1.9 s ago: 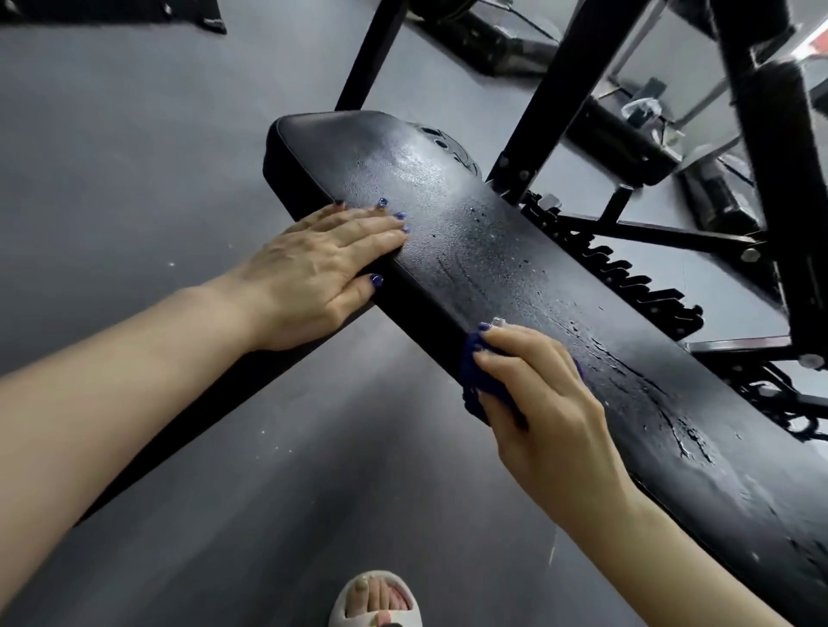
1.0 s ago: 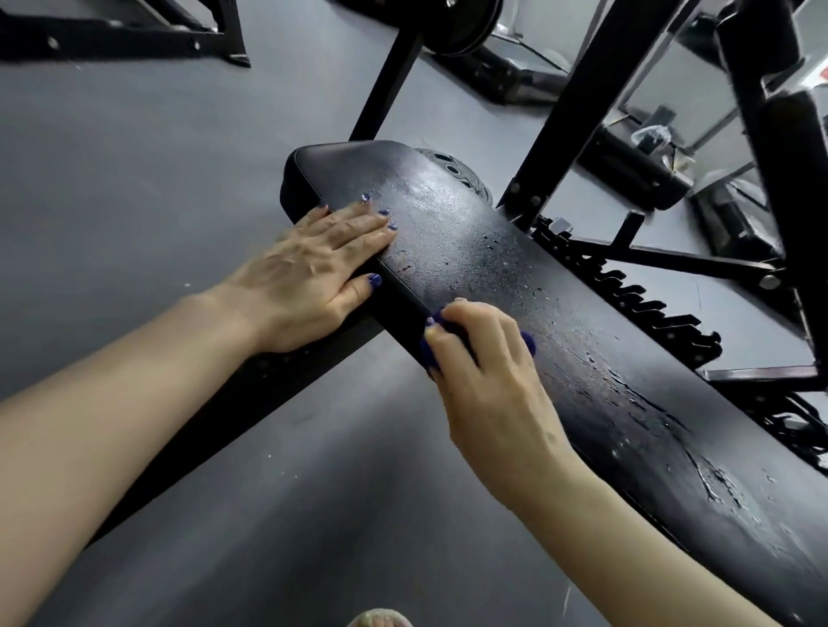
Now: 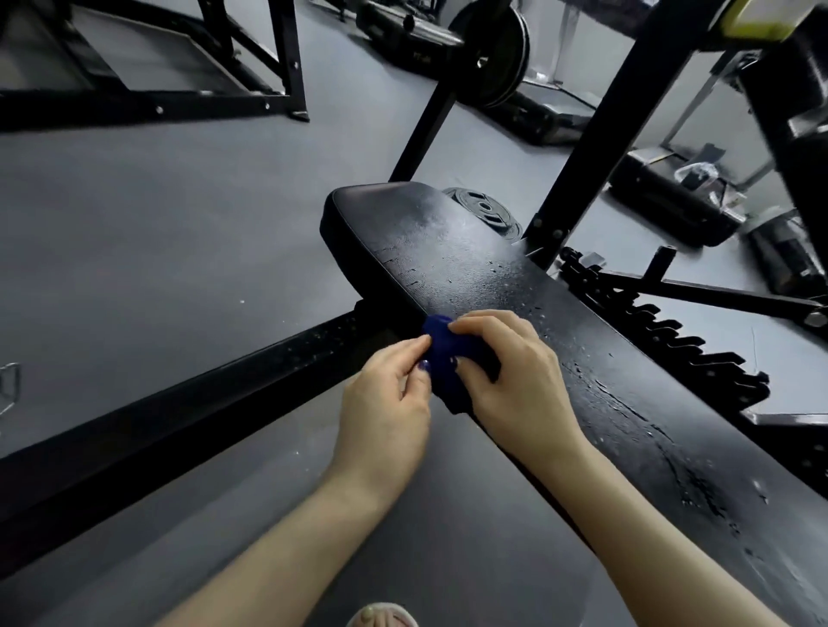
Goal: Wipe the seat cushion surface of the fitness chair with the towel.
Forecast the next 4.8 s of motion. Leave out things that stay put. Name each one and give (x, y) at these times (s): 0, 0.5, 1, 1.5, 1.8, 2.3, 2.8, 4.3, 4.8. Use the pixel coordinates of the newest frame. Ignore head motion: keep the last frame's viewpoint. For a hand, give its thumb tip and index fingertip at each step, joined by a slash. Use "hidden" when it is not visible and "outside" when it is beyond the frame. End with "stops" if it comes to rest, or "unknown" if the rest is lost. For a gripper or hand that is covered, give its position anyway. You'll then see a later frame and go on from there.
blue towel: (450, 358) (409, 324) (386, 294) (383, 257) (446, 313) (386, 286) (335, 226) (337, 221) (316, 197)
left hand: (421, 363)/(433, 328) (421, 338)/(394, 290) (405, 325)/(399, 280) (388, 272)/(387, 242) (433, 324)/(449, 316) (382, 297)/(388, 280) (340, 230)/(333, 213) (345, 227)/(343, 207) (318, 201)/(318, 185)
right hand: (466, 362)/(452, 328) (478, 327)/(443, 312) (464, 267)/(446, 252) (461, 261)/(451, 263) (464, 262)/(454, 264) (468, 280)/(452, 273) (469, 279)/(452, 272) (450, 241)/(436, 243) (448, 245)/(433, 243)

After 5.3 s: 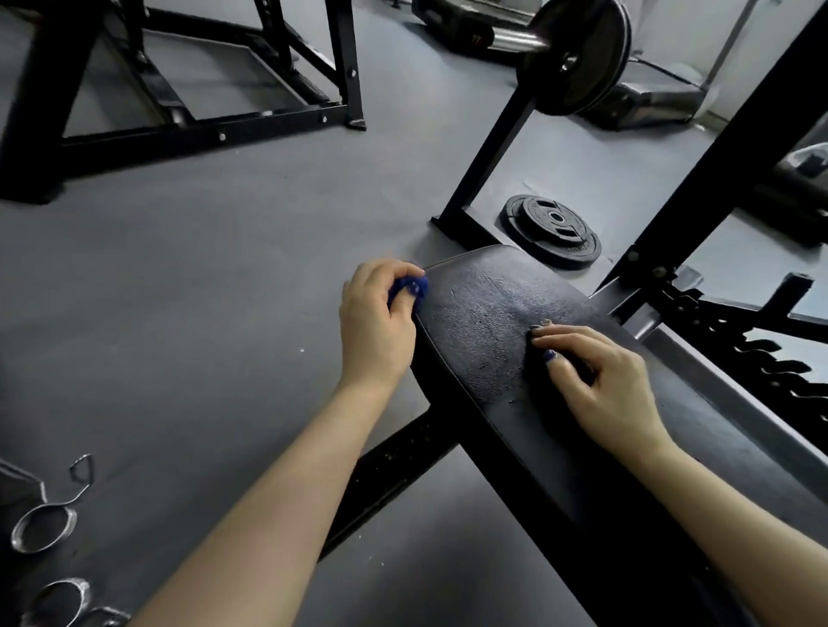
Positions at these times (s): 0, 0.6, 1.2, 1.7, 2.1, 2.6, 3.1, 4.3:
blue towel: (409, 288) (468, 352) (518, 361) (473, 270) (461, 279) (475, 339) (447, 286) (597, 535)
left hand: (411, 290)/(425, 279) (462, 352)/(464, 307) (461, 417)/(492, 330) (408, 418)/(466, 344) (413, 420)/(461, 354) (383, 407)/(424, 332) (377, 406)/(427, 338) (461, 398)/(460, 344)
right hand: (550, 355)/(532, 347) (551, 369)/(524, 353) (508, 346)/(512, 328) (481, 279)/(462, 251) (460, 292)/(445, 273) (478, 349)/(461, 330) (432, 293)/(433, 281) (593, 547)/(571, 507)

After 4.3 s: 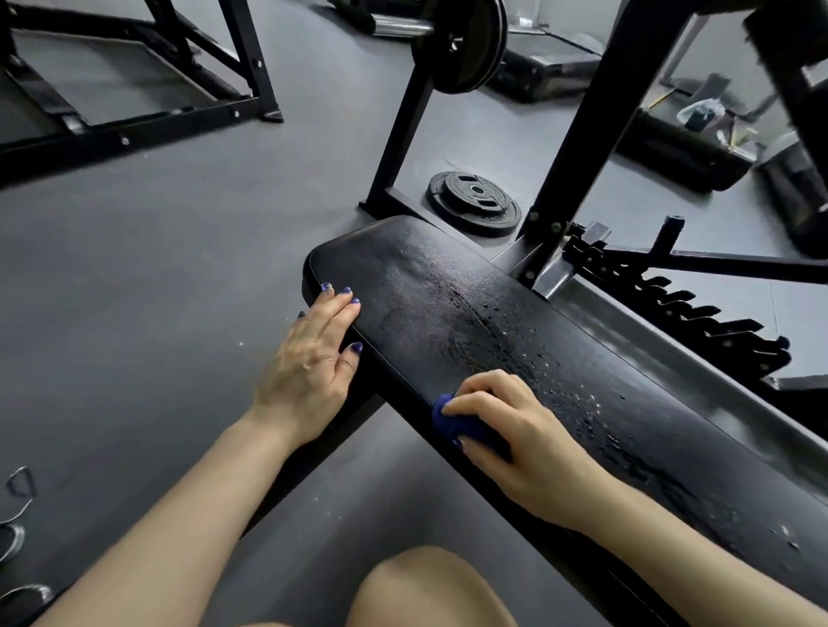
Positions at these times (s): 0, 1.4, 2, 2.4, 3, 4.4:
blue towel: (463, 424) (449, 373) (620, 478) (656, 596) (568, 456) (605, 493)
left hand: (355, 342)/(357, 301) (412, 379)/(406, 329) (509, 479)/(491, 408) (487, 467)/(484, 408) (495, 486)/(486, 416) (564, 541)/(527, 438)
right hand: (460, 433)/(444, 408) (450, 376)/(441, 355) (619, 485)/(599, 457) (661, 621)/(633, 578) (571, 473)/(548, 440) (605, 506)/(593, 486)

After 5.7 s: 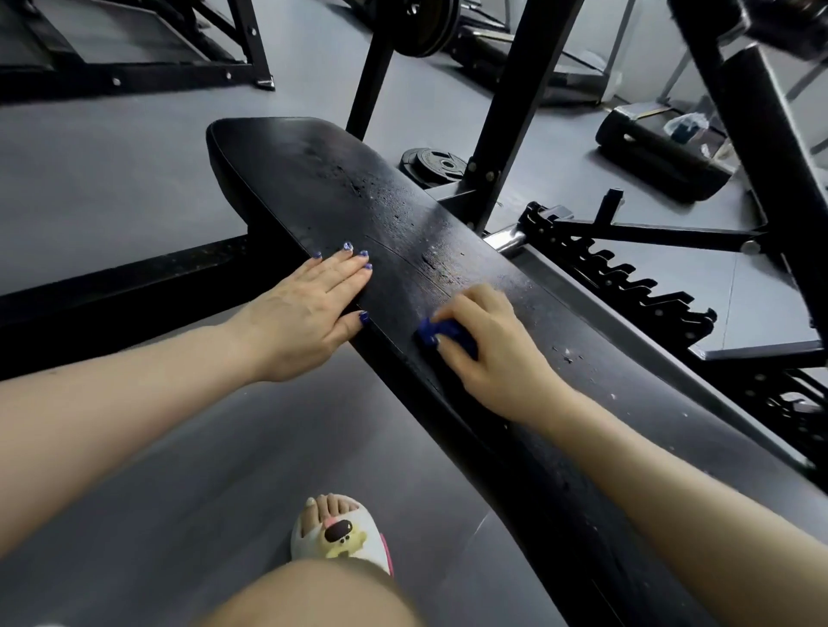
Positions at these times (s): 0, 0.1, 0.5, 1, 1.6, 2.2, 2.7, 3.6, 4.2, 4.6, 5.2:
blue towel: (445, 335) (475, 400) (436, 308) (493, 344) (577, 512) (504, 367) (606, 445) (619, 515) (628, 576) outside outside
left hand: (366, 310)/(371, 259) (383, 330)/(387, 274) (405, 348)/(396, 284) (406, 348)/(396, 291) (459, 411)/(447, 344) (455, 423)/(444, 359) (513, 470)/(481, 383) (528, 521)/(509, 410) (547, 553)/(531, 442) (546, 559)/(529, 442) (566, 585)/(539, 454)
right hand: (443, 339)/(436, 324) (473, 409)/(463, 389) (430, 315)/(427, 297) (485, 350)/(484, 338) (569, 521)/(556, 494) (501, 380)/(495, 355) (599, 452)/(597, 435) (633, 529)/(607, 493) (637, 592)/(601, 537) outside outside

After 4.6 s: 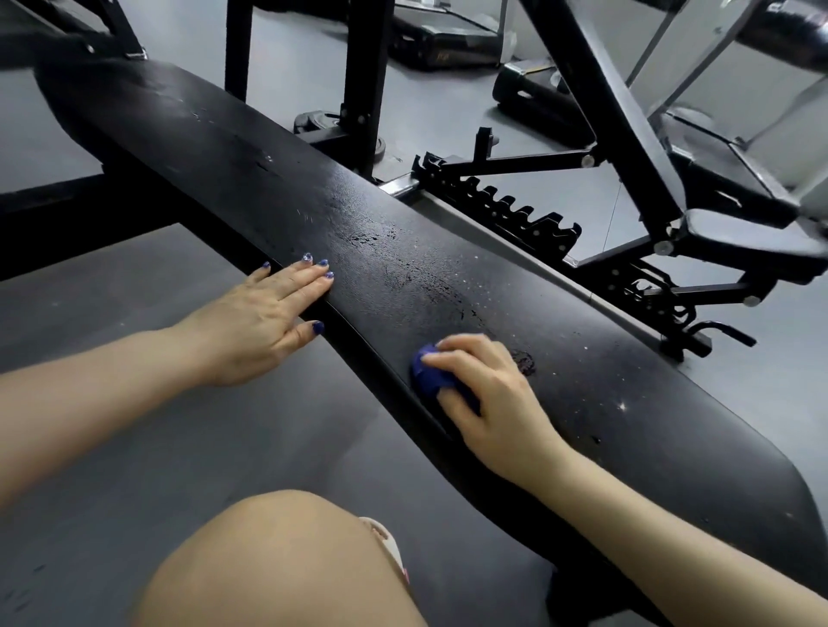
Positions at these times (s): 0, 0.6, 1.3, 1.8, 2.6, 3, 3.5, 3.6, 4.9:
blue towel: (436, 374) (431, 387) (467, 368) (578, 480) (544, 454) (542, 493) (483, 404) (538, 413) (561, 438)
left hand: (318, 320)/(329, 270) (326, 327)/(335, 275) (382, 366)/(383, 305) (467, 452)/(456, 379) (458, 461)/(453, 385) (460, 462)/(451, 385) (459, 459)/(450, 385) (457, 458)/(451, 386) (498, 476)/(486, 414)
right hand: (443, 386)/(423, 364) (447, 399)/(421, 374) (478, 372)/(460, 349) (575, 505)/(555, 440) (550, 483)/(528, 434) (544, 510)/(527, 480) (490, 422)/(476, 395) (543, 430)/(529, 406) (567, 451)/(547, 432)

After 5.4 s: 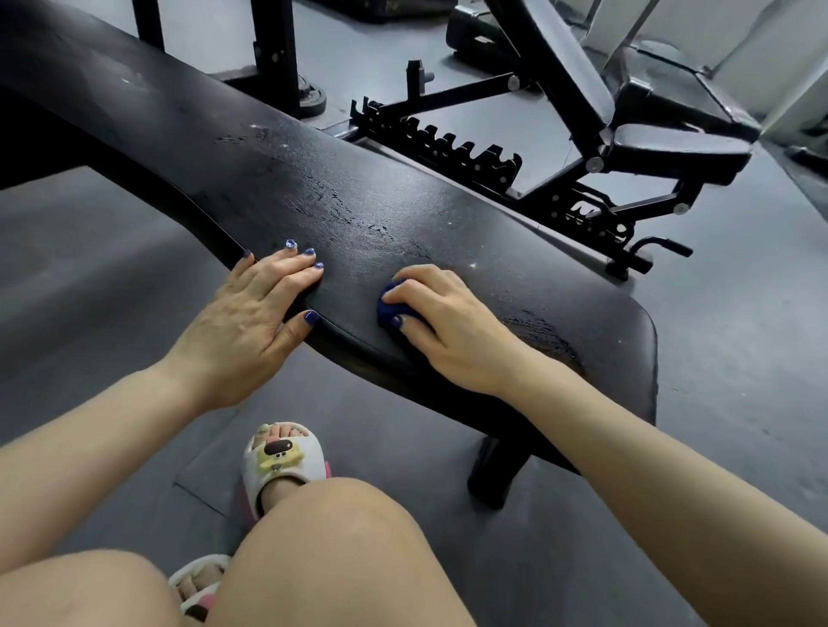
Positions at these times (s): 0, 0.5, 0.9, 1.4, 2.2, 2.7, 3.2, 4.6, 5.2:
blue towel: (397, 309) (435, 378) (414, 303) (468, 370) (507, 353) (575, 388) (638, 443) (654, 399) (646, 367)
left hand: (315, 308)/(319, 266) (329, 327)/(334, 275) (324, 327)/(333, 277) (351, 342)/(364, 288) (440, 381)/(430, 315) (526, 387)/(496, 323) (608, 380)/(586, 328) (642, 365)/(589, 308) (642, 365)/(588, 309)
right hand: (402, 320)/(393, 305) (449, 391)/(426, 374) (418, 311)/(396, 296) (481, 388)/(462, 357) (516, 353)/(492, 330) (593, 389)/(566, 380) (632, 461)/(638, 422) (649, 412)/(651, 380) (648, 378)/(646, 348)

